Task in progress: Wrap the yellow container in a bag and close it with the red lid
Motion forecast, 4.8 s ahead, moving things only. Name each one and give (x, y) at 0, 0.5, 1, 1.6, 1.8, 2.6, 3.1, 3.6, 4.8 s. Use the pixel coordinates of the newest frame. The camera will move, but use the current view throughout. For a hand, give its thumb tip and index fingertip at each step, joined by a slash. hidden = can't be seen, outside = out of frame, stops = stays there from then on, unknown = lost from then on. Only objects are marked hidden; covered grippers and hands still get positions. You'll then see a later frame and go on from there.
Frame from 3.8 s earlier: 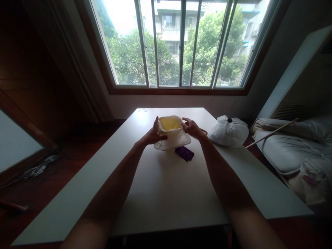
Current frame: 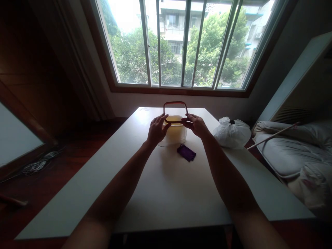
red square lid ring: (175, 112) (173, 116) (176, 114) (176, 118) (174, 116) (172, 120) stops
left hand: (170, 124)/(168, 116) (169, 125)/(169, 120) (172, 124)/(168, 114) (170, 125)/(168, 120) (168, 125)/(166, 122) (167, 126)/(165, 123) (168, 126)/(164, 121) stops
right hand: (188, 115)/(186, 115) (182, 120)/(182, 115) (189, 117)/(188, 113) (190, 116)/(189, 113) (184, 117)/(186, 112) (179, 124)/(180, 117) stops

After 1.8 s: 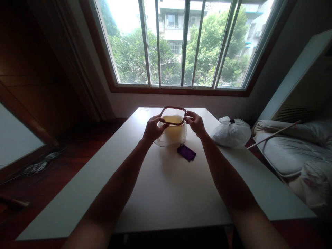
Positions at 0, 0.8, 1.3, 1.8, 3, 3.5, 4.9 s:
red square lid ring: (173, 116) (172, 120) (173, 120) (173, 120) (172, 120) (174, 120) (174, 124)
right hand: (184, 117)/(186, 112) (179, 124)/(179, 117) (179, 126)/(180, 117) (179, 126)/(179, 117) (180, 124)/(180, 117) (181, 123)/(181, 117) (183, 120)/(182, 119)

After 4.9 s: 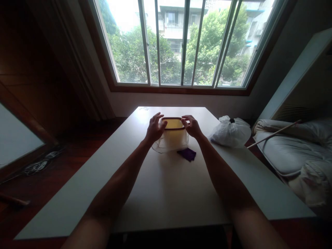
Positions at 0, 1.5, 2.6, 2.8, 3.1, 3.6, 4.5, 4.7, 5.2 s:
left hand: (166, 122)/(165, 117) (170, 128)/(167, 118) (168, 126)/(170, 125) (165, 125)/(167, 126) (165, 125)/(166, 126) (166, 126)/(166, 127) (169, 127)/(171, 126) (169, 127)/(171, 126) (167, 127)/(166, 127)
right hand: (181, 119)/(181, 118) (181, 124)/(178, 118) (179, 125)/(175, 124) (180, 124)/(176, 124) (179, 124)/(176, 124) (179, 124)/(175, 123) (177, 126)/(176, 126) (177, 126)/(177, 126) (182, 123)/(178, 123)

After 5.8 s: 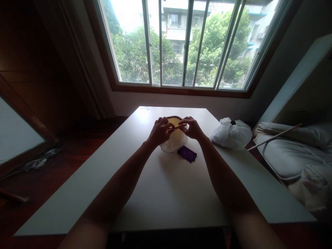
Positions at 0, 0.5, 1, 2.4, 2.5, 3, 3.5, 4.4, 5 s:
left hand: (174, 130)/(174, 127) (170, 125)/(167, 128) (169, 126)/(169, 122) (165, 123)/(162, 117) (163, 122)/(160, 116) (171, 136)/(162, 117) (170, 137)/(165, 119) (167, 124)/(168, 125) (167, 125)/(168, 126)
right hand: (179, 127)/(178, 125) (181, 123)/(178, 122) (181, 123)/(178, 120) (179, 135)/(181, 118) (178, 137)/(184, 116) (176, 136)/(186, 116) stops

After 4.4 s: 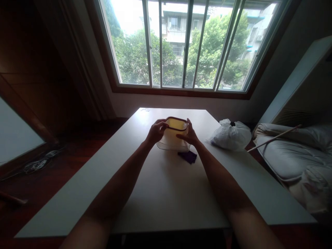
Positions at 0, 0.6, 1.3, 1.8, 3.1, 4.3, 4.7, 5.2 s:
left hand: (167, 125)/(169, 127) (167, 126)/(169, 127) (168, 127)/(168, 127) (172, 129)/(168, 130) (168, 126)/(164, 120) (167, 131)/(165, 130) (167, 130)/(166, 121) (166, 128)/(164, 119)
right hand: (177, 136)/(188, 118) (177, 137)/(188, 118) (177, 131)/(182, 116) (180, 127)/(182, 116) (179, 132)/(179, 131) (180, 134)/(178, 131) (178, 134)/(177, 133) (176, 131)/(176, 131)

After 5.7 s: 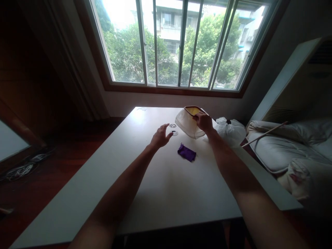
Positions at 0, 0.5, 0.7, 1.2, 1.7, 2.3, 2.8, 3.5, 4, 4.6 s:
yellow container lined with a translucent bag: (192, 122) (203, 121) (204, 122) stops
red square lid ring: (196, 111) (207, 113) stops
folded purple bag: (187, 153) (187, 153) (187, 153) (187, 153) (195, 147) (201, 142) (205, 138) stops
left hand: (173, 133)/(170, 124) (168, 141)/(167, 138) (168, 143)/(167, 141) (168, 143)/(168, 142) (168, 143)/(168, 142) (168, 143)/(168, 142) (169, 145)/(165, 137) (167, 150)/(162, 142) stops
right hand: (194, 117)/(194, 117) (203, 116)/(204, 116) (203, 116)/(205, 117) (187, 133)/(187, 131) (191, 140)/(188, 141) (202, 137)/(202, 135) (185, 147)/(188, 139) (184, 150)/(188, 141) stops

